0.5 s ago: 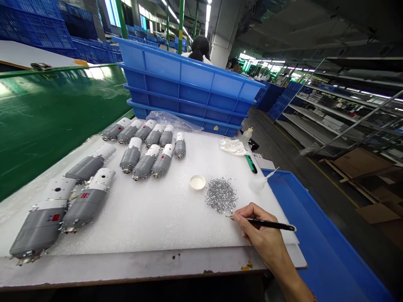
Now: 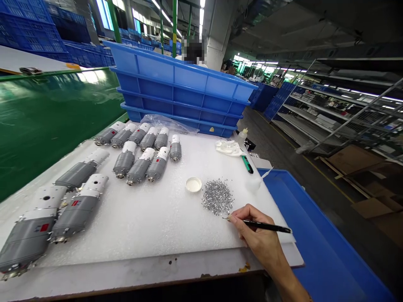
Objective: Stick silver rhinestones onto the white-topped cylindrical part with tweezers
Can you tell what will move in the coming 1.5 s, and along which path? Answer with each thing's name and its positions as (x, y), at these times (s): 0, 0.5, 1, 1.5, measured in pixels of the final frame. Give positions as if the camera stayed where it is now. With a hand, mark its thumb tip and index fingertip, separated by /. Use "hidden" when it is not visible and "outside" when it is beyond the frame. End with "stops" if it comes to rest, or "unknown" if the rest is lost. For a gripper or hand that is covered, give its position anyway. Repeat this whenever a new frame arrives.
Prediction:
black metal tweezers: (259, 225) (261, 265) (227, 283) (224, 281)
right hand: (230, 215)/(236, 226) (232, 242)/(230, 247) (213, 267)/(206, 278) (206, 267)/(198, 273)

